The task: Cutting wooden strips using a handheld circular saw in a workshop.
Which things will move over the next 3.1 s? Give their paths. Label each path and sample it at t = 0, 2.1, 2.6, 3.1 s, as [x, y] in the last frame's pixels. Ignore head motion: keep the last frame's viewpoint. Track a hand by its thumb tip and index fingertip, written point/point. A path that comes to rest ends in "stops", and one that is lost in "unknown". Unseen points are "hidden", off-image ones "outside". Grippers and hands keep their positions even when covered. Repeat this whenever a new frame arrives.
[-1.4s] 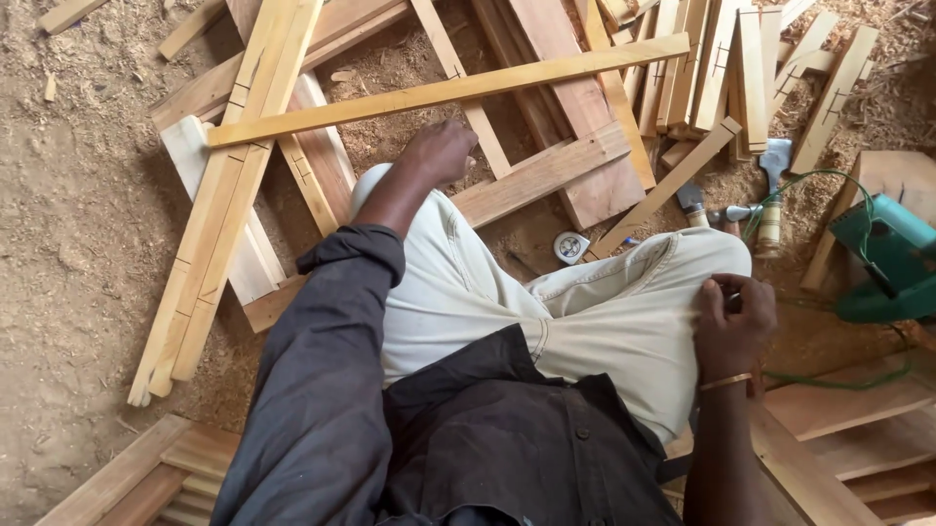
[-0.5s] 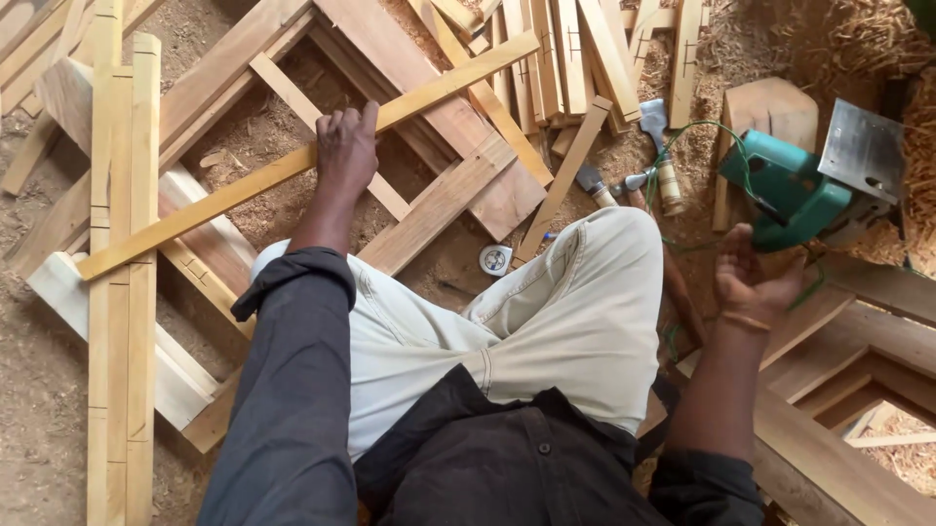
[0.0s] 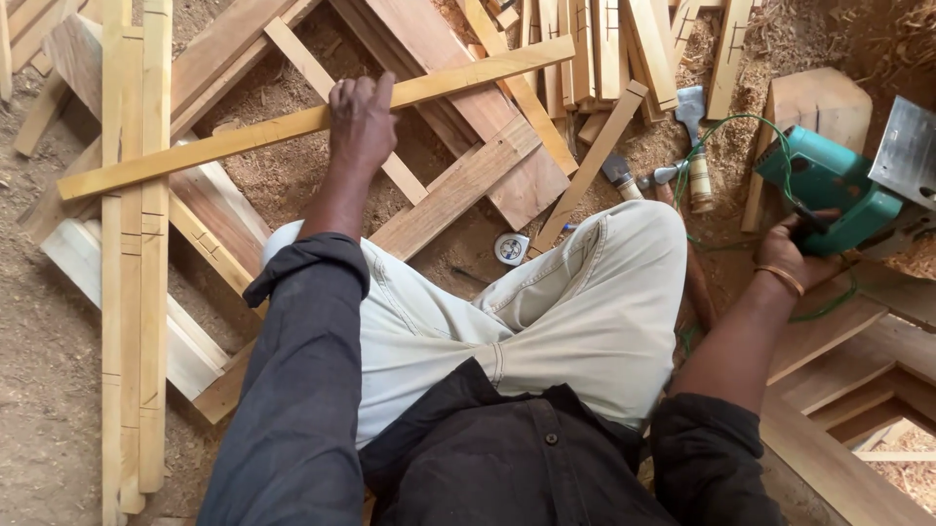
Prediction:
long yellow wooden strip: [317, 118] hidden hidden [462, 77]
green handheld circular saw: [851, 187] [509, 81] [510, 72] [509, 71]
right hand: [846, 238]/[840, 213] [548, 96]/[556, 79] [544, 80]/[551, 63] [568, 82]/[575, 51]

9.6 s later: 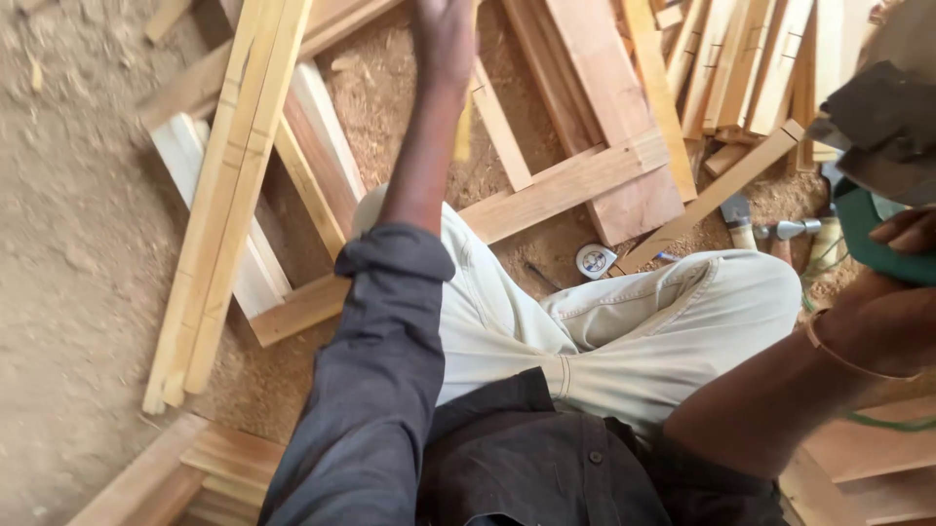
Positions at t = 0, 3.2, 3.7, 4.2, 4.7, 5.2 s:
long yellow wooden strip: [465, 102] hidden [573, 58] [412, 13] outside outside
green handheld circular saw: [885, 161] [758, 101] [847, 73] outside outside outside
right hand: outside/[907, 256] [768, 74]/[785, 67] outside/[903, 152] outside outside [838, 288]/[836, 250]

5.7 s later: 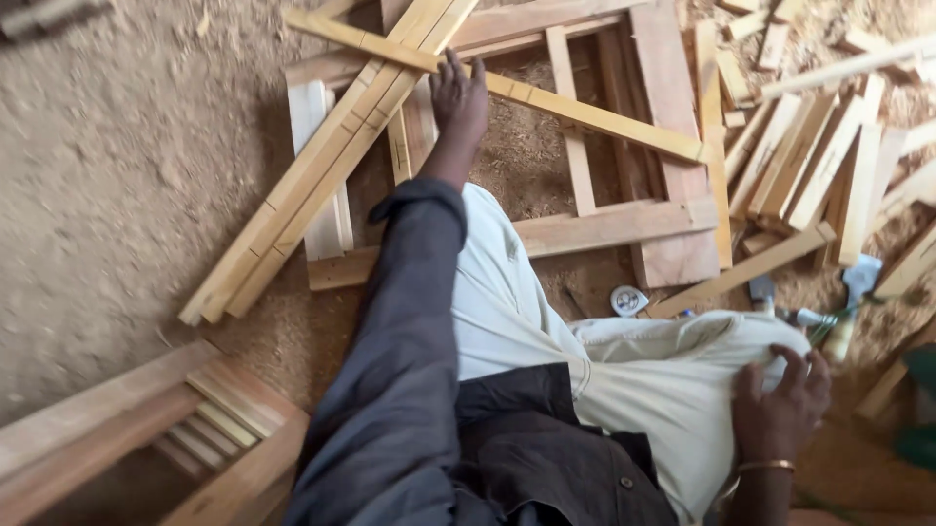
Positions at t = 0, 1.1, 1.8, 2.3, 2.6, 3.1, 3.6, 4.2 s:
long yellow wooden strip: [497, 86] [511, 164] [513, 169] [518, 166] [520, 160] [516, 165] [516, 162] [515, 148]
left hand: [478, 84]/[471, 45] [481, 179]/[483, 166] [492, 189]/[488, 165] [491, 190]/[485, 164] [498, 170]/[500, 151] [484, 186]/[489, 160] [499, 177]/[505, 163] [496, 160]/[503, 142]
right hand: [750, 366]/[774, 359] [753, 369]/[776, 358] [773, 373]/[777, 353] [732, 362]/[739, 350] [589, 291]/[580, 287] [574, 290]/[574, 274] [564, 317]/[567, 294] [557, 312]/[557, 297]

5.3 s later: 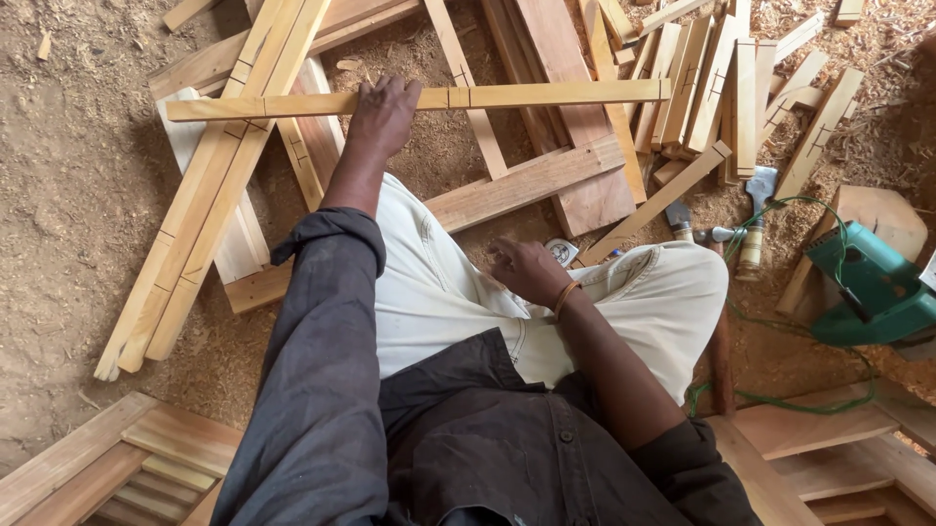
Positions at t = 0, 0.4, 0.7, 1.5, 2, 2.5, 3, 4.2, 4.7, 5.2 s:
long yellow wooden strip: [420, 99] [419, 101] [413, 107] [398, 74] [410, 92] [405, 41] [397, 60] [418, 73] [405, 78] [405, 78]
green handheld circular saw: [877, 286] [877, 286] [877, 286] [877, 286] [903, 257] [874, 247] [613, 172] [587, 184] [571, 198] [578, 179]
left hand: [397, 107]/[407, 98] [395, 116]/[402, 98] [397, 108]/[393, 96] [390, 91]/[388, 61] [389, 97]/[381, 60] [380, 63]/[367, 47] [468, 73]/[461, 72] [604, 111]/[582, 95] outside [529, 90]/[510, 127]
right hand: [492, 269]/[492, 252] [494, 267]/[492, 246] [496, 264]/[493, 247] [798, 284]/[782, 275] [888, 310]/[883, 281] [878, 278]/[881, 255] [615, 203]/[634, 185] [563, 226]/[577, 200] [596, 245]/[613, 218] [579, 245]/[592, 220]

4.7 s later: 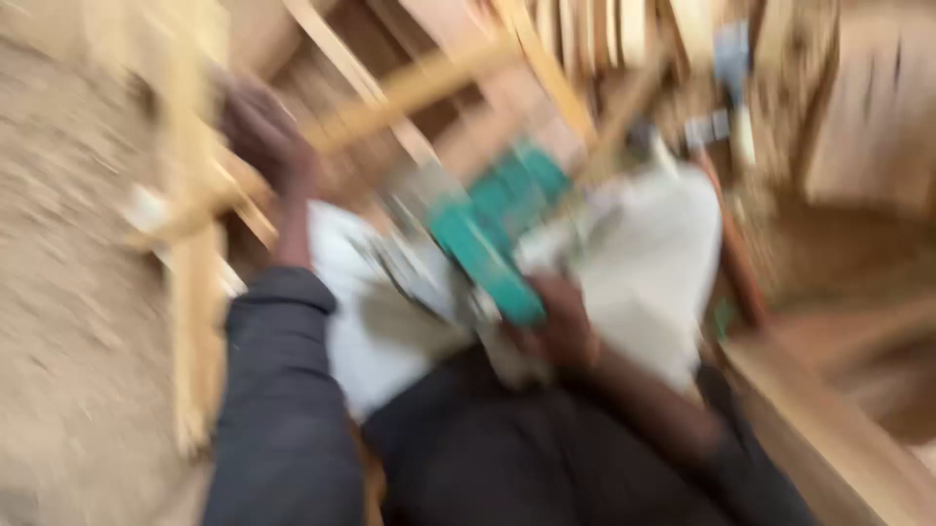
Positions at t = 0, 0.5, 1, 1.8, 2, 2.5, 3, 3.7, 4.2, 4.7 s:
green handheld circular saw: [475, 234] [470, 206] [460, 224] [508, 206] [510, 210] [489, 231] [532, 211] [645, 173] [605, 167] [607, 141]
left hand: [360, 52]/[365, 54] [414, 137]/[424, 168] [413, 142]/[418, 171] [432, 147]/[453, 159] [457, 116]/[471, 152] [522, 90]/[501, 114] [528, 129]/[536, 102] [495, 183]/[465, 144] [474, 209]/[460, 171] [334, 150]/[326, 121]
right hand: [507, 275]/[513, 245] [499, 276]/[499, 250] [496, 276]/[496, 252] [574, 236]/[569, 243] [579, 240]/[574, 247] [540, 261]/[532, 248] [546, 249]/[545, 226] [615, 227]/[643, 207] [583, 219]/[604, 195] [588, 204]/[607, 179]

